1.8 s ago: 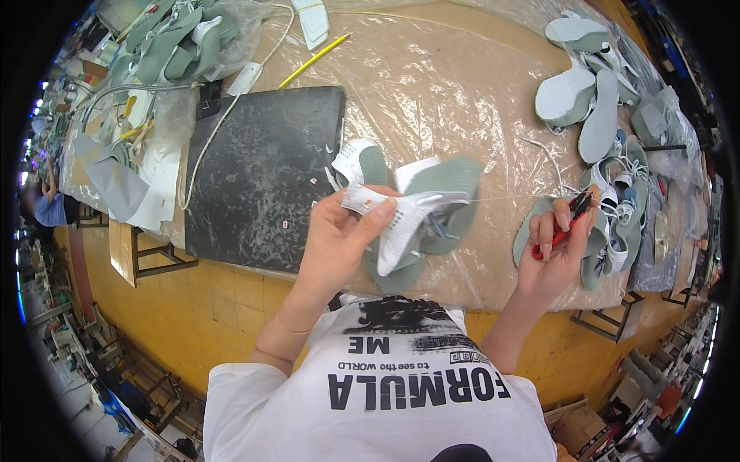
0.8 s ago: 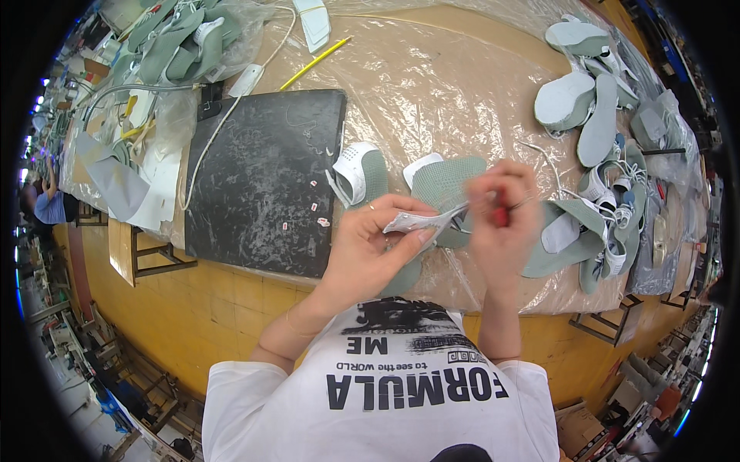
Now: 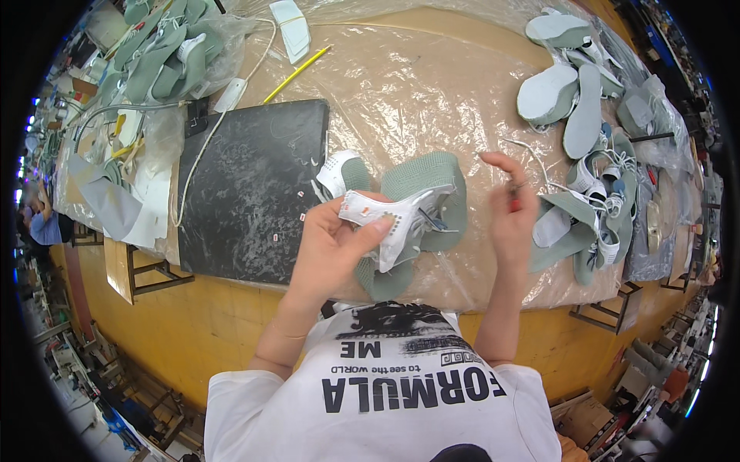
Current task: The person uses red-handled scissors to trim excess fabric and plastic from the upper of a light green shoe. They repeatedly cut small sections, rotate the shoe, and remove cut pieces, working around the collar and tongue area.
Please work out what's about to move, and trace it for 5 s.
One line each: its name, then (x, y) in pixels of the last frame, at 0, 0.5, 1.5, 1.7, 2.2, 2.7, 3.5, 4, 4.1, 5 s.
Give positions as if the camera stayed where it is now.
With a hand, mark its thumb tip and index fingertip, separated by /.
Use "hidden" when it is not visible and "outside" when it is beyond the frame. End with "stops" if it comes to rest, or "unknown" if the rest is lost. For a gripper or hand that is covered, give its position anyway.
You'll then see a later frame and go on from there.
light green and white shoe upper: (414, 208) (381, 240) (407, 231) (386, 221) (391, 216) (403, 225) (397, 257) (403, 251) (406, 252) (394, 249)
red-handled scissors: (516, 198) (416, 249) (482, 241) (542, 215) (488, 257) (433, 285) (423, 292) (531, 248) (501, 264) (553, 204)
left hand: (386, 227)/(391, 206) (371, 244)/(367, 211) (395, 231)/(393, 229) (369, 212)/(371, 213) (382, 201)/(386, 201) (402, 215)/(407, 218) (423, 231)/(425, 242) (422, 231)/(427, 234) (424, 231)/(433, 221) (399, 221)/(416, 192)
right hand: (488, 173)/(482, 168) (391, 237)/(388, 214) (438, 239)/(451, 265) (492, 182)/(498, 203) (446, 238)/(453, 233) (395, 265)/(405, 253) (412, 266)/(414, 260) (503, 248)/(500, 239) (460, 266)/(468, 243) (533, 187)/(537, 182)

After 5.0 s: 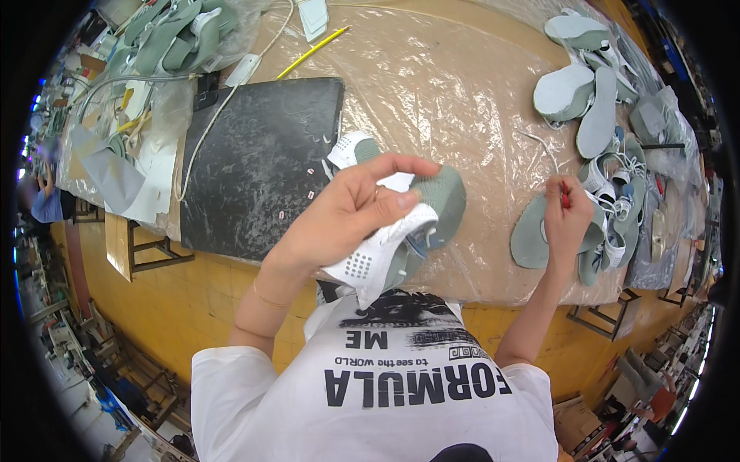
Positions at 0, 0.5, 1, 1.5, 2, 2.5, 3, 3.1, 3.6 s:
light green and white shoe upper: (407, 231) (387, 192) (365, 182) (371, 183) (421, 175) (431, 177) (385, 133) (377, 187) (398, 171)
red-handled scissors: (565, 200) (482, 270) (459, 281) (435, 288) (530, 189) (535, 179) (473, 241) (509, 220) (479, 184)
left hand: (416, 201)/(432, 174) (377, 130)/(401, 115) (329, 115)/(354, 96) (341, 125)/(367, 110) (345, 155)/(316, 92) (375, 186)/(332, 123) (388, 201)/(359, 128) (343, 153)/(358, 137) (387, 189)/(393, 173)
right hand: (547, 181)/(551, 176) (429, 257)/(447, 231) (407, 300)/(424, 269) (401, 252)/(395, 242) (487, 165)/(468, 166) (499, 147)/(479, 178) (405, 208)/(391, 154) (416, 189)/(447, 111) (447, 160)/(450, 145)

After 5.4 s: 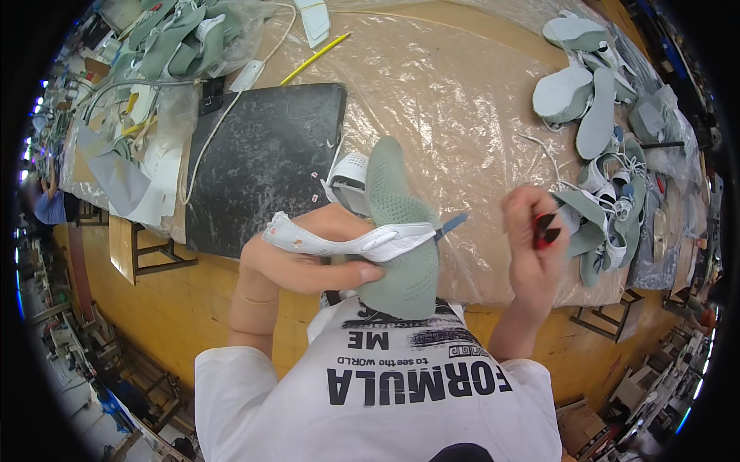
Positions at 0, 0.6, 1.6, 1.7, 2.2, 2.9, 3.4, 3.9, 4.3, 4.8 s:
light green and white shoe upper: (393, 237) (397, 247) (397, 226) (396, 217) (403, 210) (403, 208) (403, 212) stops
red-handled scissors: (543, 231) (472, 301) (515, 266) (505, 302) (471, 277) (488, 288) (505, 284) (520, 248) (522, 242) (551, 239)
left hand: (376, 279)/(384, 269) (373, 289)/(386, 278) (402, 260)/(415, 228) (405, 252)/(414, 216) (409, 264)/(426, 229) (409, 249)/(430, 169) (407, 258)/(414, 140) (406, 258)/(420, 141) (405, 265)/(432, 156) (408, 242)/(442, 143)
right hand: (485, 220)/(500, 226) (430, 278)/(446, 268) (459, 257)/(474, 252) (448, 272)/(465, 259) (439, 254)/(455, 244) (445, 248)/(457, 238) (452, 256)/(470, 244) (489, 214)/(496, 227) (473, 219)/(477, 208) (519, 222)/(513, 229)

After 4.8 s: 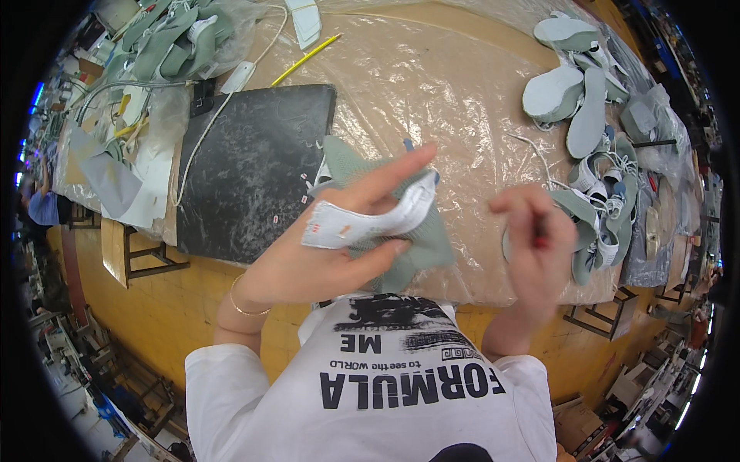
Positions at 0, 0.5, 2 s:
light green and white shoe upper: (391, 217) (393, 229) (385, 255)
red-handled scissors: (541, 237) hidden (472, 261)
left hand: (396, 241)/(430, 142) (390, 265)/(431, 167) (387, 307)/(434, 198)
right hand: (508, 221)/(502, 228) (580, 270)/(561, 280) (425, 259)/(435, 247)

